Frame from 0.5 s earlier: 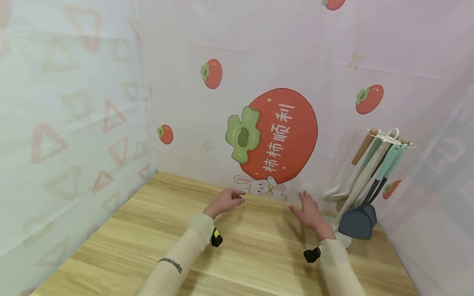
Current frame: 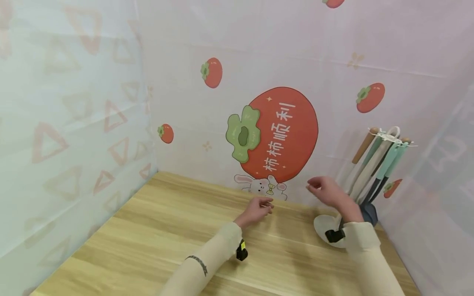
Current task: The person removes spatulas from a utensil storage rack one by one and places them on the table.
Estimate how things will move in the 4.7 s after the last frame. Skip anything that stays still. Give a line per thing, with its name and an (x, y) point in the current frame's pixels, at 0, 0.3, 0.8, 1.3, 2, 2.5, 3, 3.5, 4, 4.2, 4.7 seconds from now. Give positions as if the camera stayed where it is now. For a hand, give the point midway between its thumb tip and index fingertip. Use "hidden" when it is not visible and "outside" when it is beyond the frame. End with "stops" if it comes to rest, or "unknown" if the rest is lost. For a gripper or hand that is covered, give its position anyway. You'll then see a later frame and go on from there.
white utensil rack: (358, 185) (358, 185) (358, 185) (358, 185) (363, 185) (363, 186) (363, 185) (359, 179) (332, 172) (319, 170) (298, 168)
dark spatula with mint handle: (373, 190) (373, 190) (373, 190) (373, 190) (372, 185) (369, 186) (368, 185) (367, 179) (338, 174) (324, 172) (297, 170)
dark spatula with mint handle: (378, 190) (378, 190) (378, 190) (378, 190) (378, 189) (378, 190) (379, 189) (376, 182) (349, 175) (337, 174) (313, 171)
left hand: (270, 206) (296, 207) (331, 196) (349, 190) (355, 187) (356, 192) (356, 193) (352, 187) (325, 177) (314, 175) (292, 174)
right hand: (304, 186) (323, 162) (365, 130) (394, 123) (391, 124) (392, 123) (393, 125) (390, 117) (362, 114) (349, 109) (318, 110)

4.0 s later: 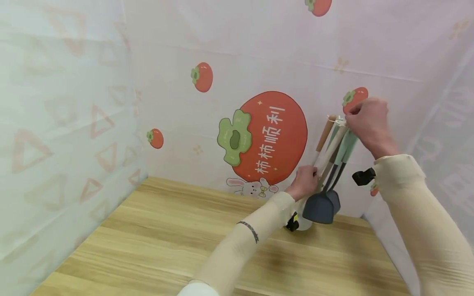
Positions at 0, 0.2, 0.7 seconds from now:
white utensil rack: (322, 173) (310, 171) (289, 171)
dark spatula with mint handle: (331, 177) (318, 176) (292, 174)
dark spatula with mint handle: (338, 176) (327, 175) (304, 173)
left hand: (316, 178) (305, 176) (284, 176)
right hand: (349, 117) (337, 113) (308, 113)

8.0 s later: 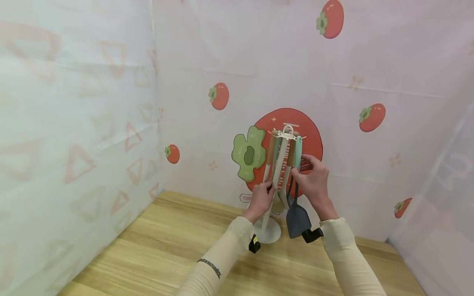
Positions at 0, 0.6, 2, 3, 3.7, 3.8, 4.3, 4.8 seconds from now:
dark spatula with mint handle: (297, 187) (297, 188) (307, 193) (320, 207) (327, 218) (328, 219) (331, 229) (331, 236)
right hand: (294, 162) (293, 162) (305, 165) (318, 176) (325, 186) (327, 187) (330, 195) (331, 202)

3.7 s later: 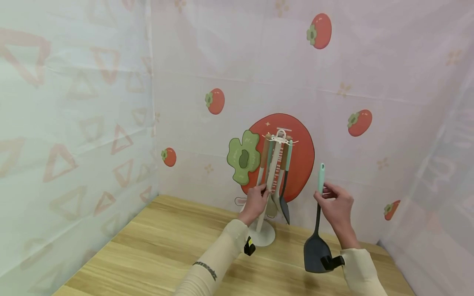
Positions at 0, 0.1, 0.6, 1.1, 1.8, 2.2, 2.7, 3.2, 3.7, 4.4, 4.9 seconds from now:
dark spatula with mint handle: (318, 218) (319, 219) (322, 229) (323, 236) (323, 245) (321, 250) (319, 252) (318, 254) (317, 257) stops
right hand: (316, 188) (318, 188) (321, 196) (322, 203) (321, 212) (320, 217) (316, 220) (314, 222) (312, 227) (310, 233) (310, 236)

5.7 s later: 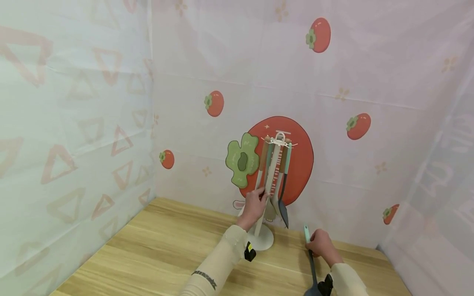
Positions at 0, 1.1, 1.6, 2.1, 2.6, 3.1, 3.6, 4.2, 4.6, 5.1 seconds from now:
right hand: (307, 247) (307, 253) (308, 251) (304, 218) (289, 176) (285, 168) (282, 169) (284, 169) (287, 167) (288, 167)

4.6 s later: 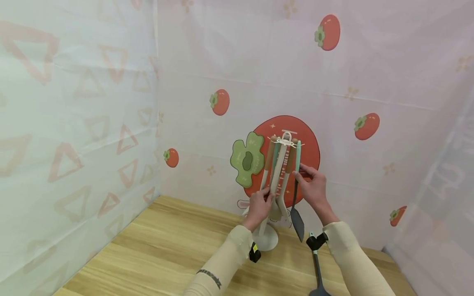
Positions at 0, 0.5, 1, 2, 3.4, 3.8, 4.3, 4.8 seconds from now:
dark spatula with mint handle: (295, 192) (298, 191) (301, 192) (309, 193) (323, 205) (328, 209) (335, 215) (342, 220)
right hand: (294, 167) (295, 167) (298, 167) (306, 168) (322, 179) (329, 183) (335, 188) (343, 193)

